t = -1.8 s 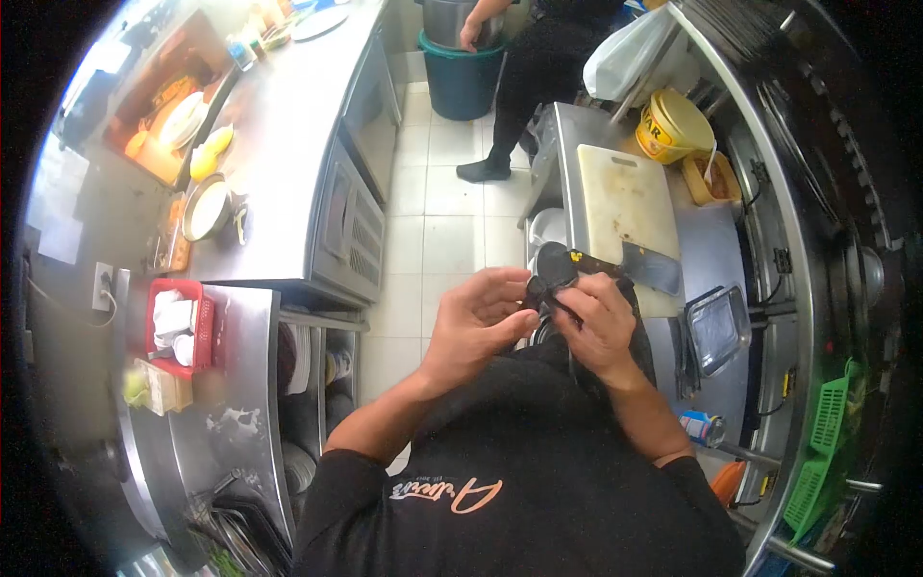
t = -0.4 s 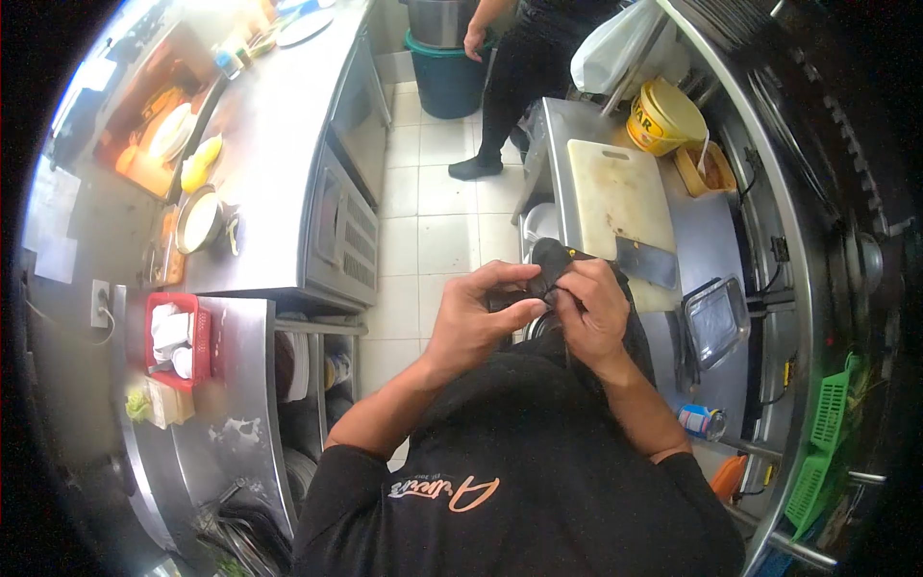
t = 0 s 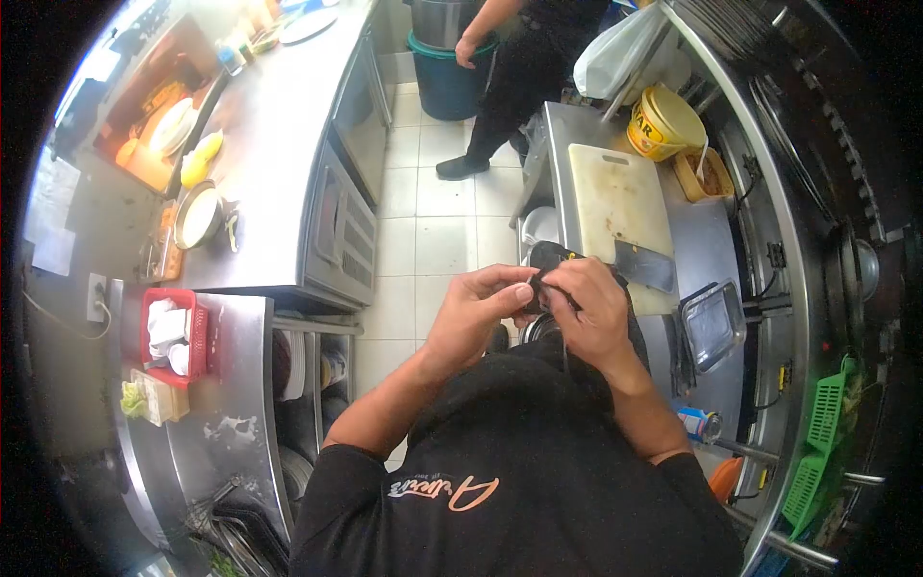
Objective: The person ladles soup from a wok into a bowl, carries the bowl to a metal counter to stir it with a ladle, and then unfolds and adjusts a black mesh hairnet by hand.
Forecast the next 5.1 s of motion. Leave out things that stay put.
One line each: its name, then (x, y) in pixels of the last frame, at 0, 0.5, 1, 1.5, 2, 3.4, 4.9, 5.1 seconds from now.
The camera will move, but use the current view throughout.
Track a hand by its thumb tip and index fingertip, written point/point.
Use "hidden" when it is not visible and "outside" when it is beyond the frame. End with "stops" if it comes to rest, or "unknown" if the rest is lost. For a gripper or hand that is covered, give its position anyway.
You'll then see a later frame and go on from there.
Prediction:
black mesh hairnet: (544, 277) (546, 277) (549, 279) (550, 284) (551, 292) (572, 293) (577, 306) (583, 297)
left hand: (530, 296)/(539, 277) (535, 307)/(534, 271) (546, 308)/(545, 278) (540, 315)/(536, 287) (538, 308)/(540, 290) (534, 297)/(533, 294) (536, 281)/(541, 282) (534, 282)/(539, 280)
right hand: (551, 289)/(553, 278) (553, 295)/(557, 285) (556, 298)/(560, 288) (559, 303)/(565, 292) (557, 303)/(560, 294) (544, 307)/(555, 284) (569, 308)/(563, 297) (552, 307)/(555, 300)

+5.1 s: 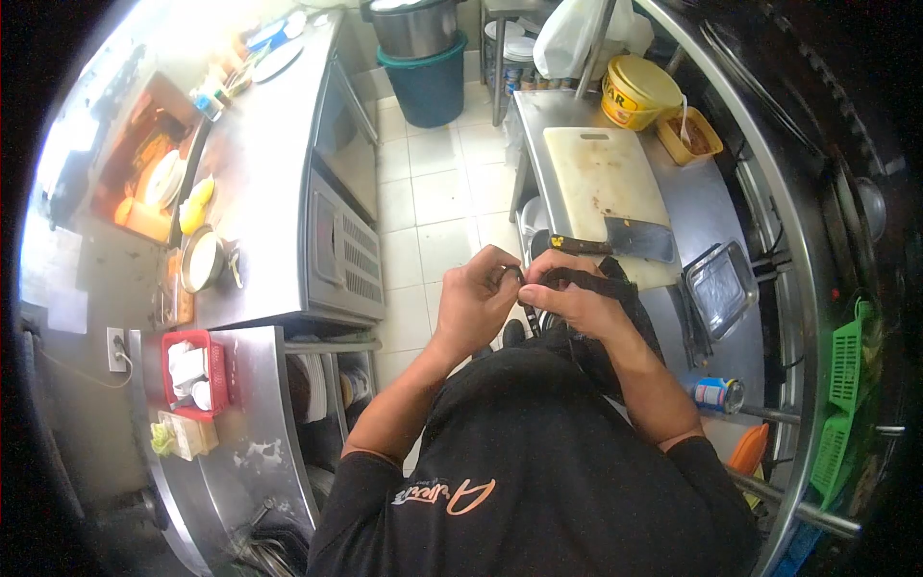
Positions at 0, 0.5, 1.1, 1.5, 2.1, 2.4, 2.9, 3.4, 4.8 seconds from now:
black mesh hairnet: (560, 280) (564, 263) (567, 265) (562, 260) (562, 261) (564, 267) (569, 267) (570, 277) (562, 277)
left hand: (508, 273)/(513, 270) (527, 280)/(510, 266) (528, 291)/(521, 269) (512, 286)/(527, 258) (478, 308)/(521, 262) (540, 277)/(529, 264) (525, 268)/(524, 254) (541, 265)/(548, 270) (532, 286)/(537, 267)
right hand: (527, 294)/(531, 287) (542, 259)/(543, 262) (541, 269)/(544, 266) (551, 263)/(553, 259) (567, 255)/(567, 249) (559, 259)/(557, 254) (556, 264)/(554, 252) (560, 271)/(556, 259) (554, 290)/(564, 261)

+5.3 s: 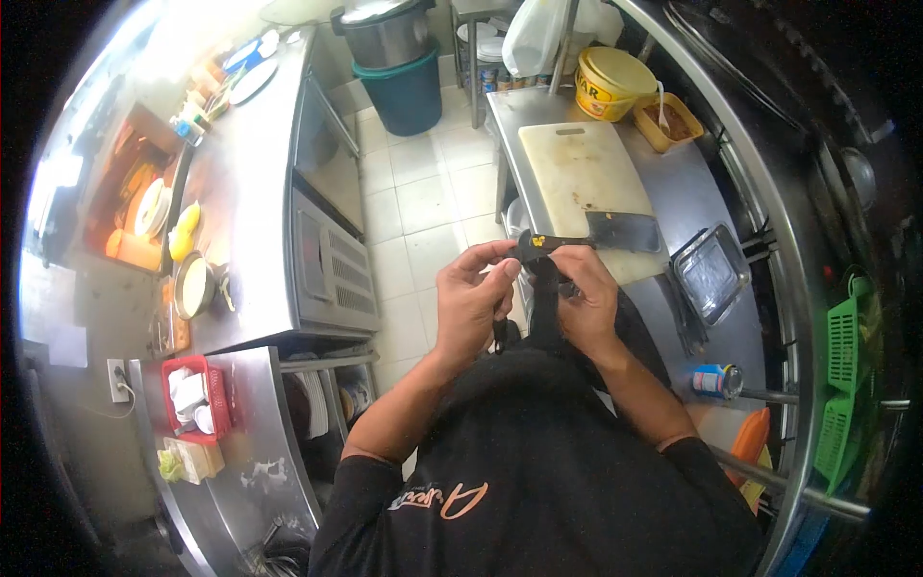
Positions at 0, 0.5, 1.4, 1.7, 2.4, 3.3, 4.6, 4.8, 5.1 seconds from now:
black mesh hairnet: (544, 277) (557, 251) (559, 250) (561, 250) (567, 273) (552, 261) (550, 260) (543, 258) (543, 264)
left hand: (515, 260)/(512, 244) (533, 269)/(532, 251) (539, 269)/(537, 252) (532, 270)/(536, 263) (528, 277)/(528, 270) (545, 272)/(523, 229) (526, 276)/(518, 234) (530, 272)/(521, 241) (539, 279)/(537, 263)
right hand: (539, 281)/(549, 259) (553, 270)/(559, 256) (551, 272)/(555, 260) (552, 271)/(557, 263) (543, 279)/(546, 263) (548, 262)/(550, 250) (556, 267)/(565, 250) (551, 271)/(562, 254) (548, 280)/(558, 257)

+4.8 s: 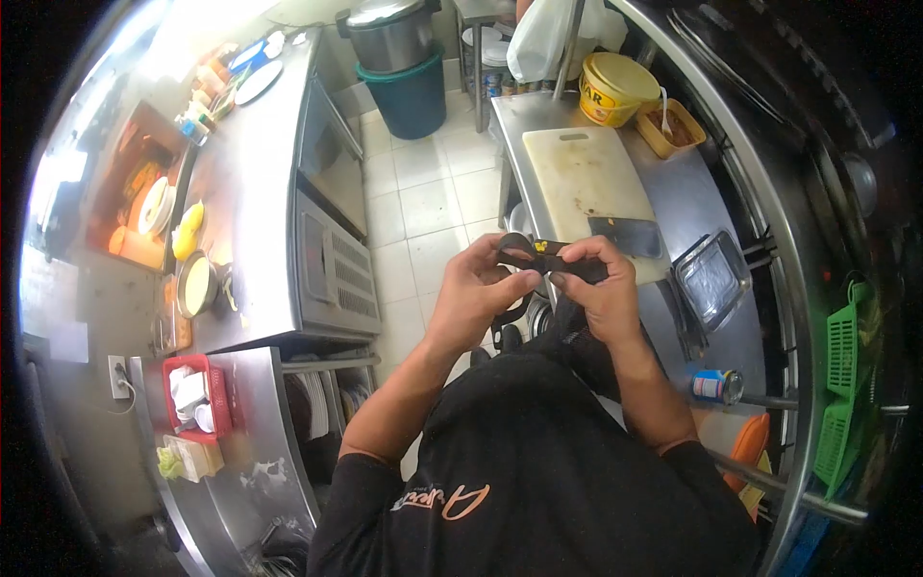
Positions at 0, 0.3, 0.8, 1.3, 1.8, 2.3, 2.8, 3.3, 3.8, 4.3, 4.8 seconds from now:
black mesh hairnet: (545, 263) (546, 269) (541, 267) (524, 292) (525, 294) (531, 286) (532, 281) (537, 274) (535, 270) (529, 274) (538, 265)
left hand: (533, 276)/(524, 245) (541, 283)/(539, 268) (540, 281)/(538, 265) (530, 284)/(539, 282) (521, 286)/(534, 276) (526, 282)/(544, 280) (525, 284)/(541, 273) (519, 252)/(548, 261) (506, 247)/(544, 239) (502, 253)/(522, 257) (506, 249)/(526, 245)
right hand: (553, 276)/(564, 259) (550, 284)/(560, 262) (550, 276)/(555, 258) (543, 301)/(537, 284) (548, 305)/(547, 292) (553, 297)/(553, 286) (554, 289)/(553, 280) (562, 280)/(561, 271) (557, 275)/(555, 266) (553, 279)/(554, 268) (560, 269)/(560, 262)

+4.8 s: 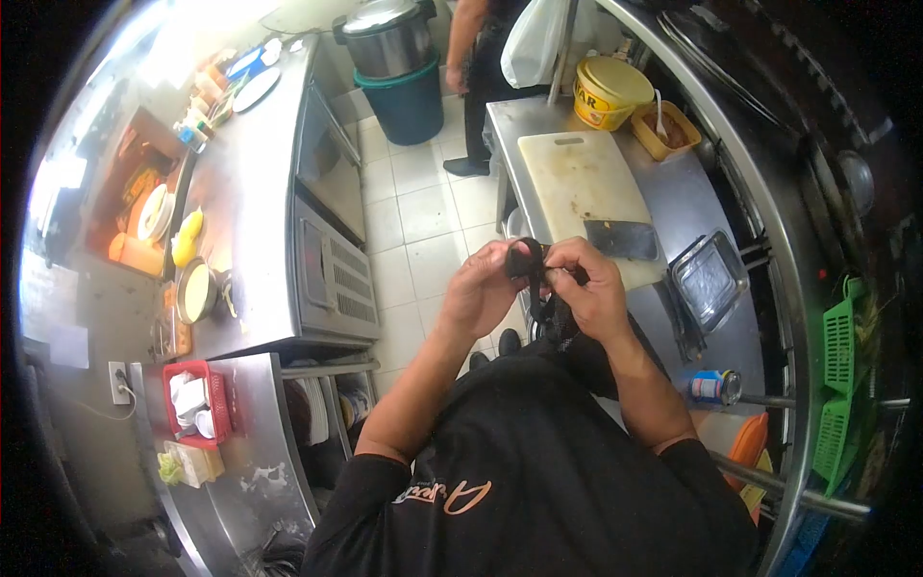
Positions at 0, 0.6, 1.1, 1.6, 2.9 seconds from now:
left hand: (501, 253)/(520, 249) (551, 307)/(537, 292) (522, 265)/(514, 251) (524, 280)/(515, 267) (547, 317)/(548, 298)
right hand: (554, 272)/(554, 265) (561, 250)/(561, 245) (560, 267)/(560, 260) stops

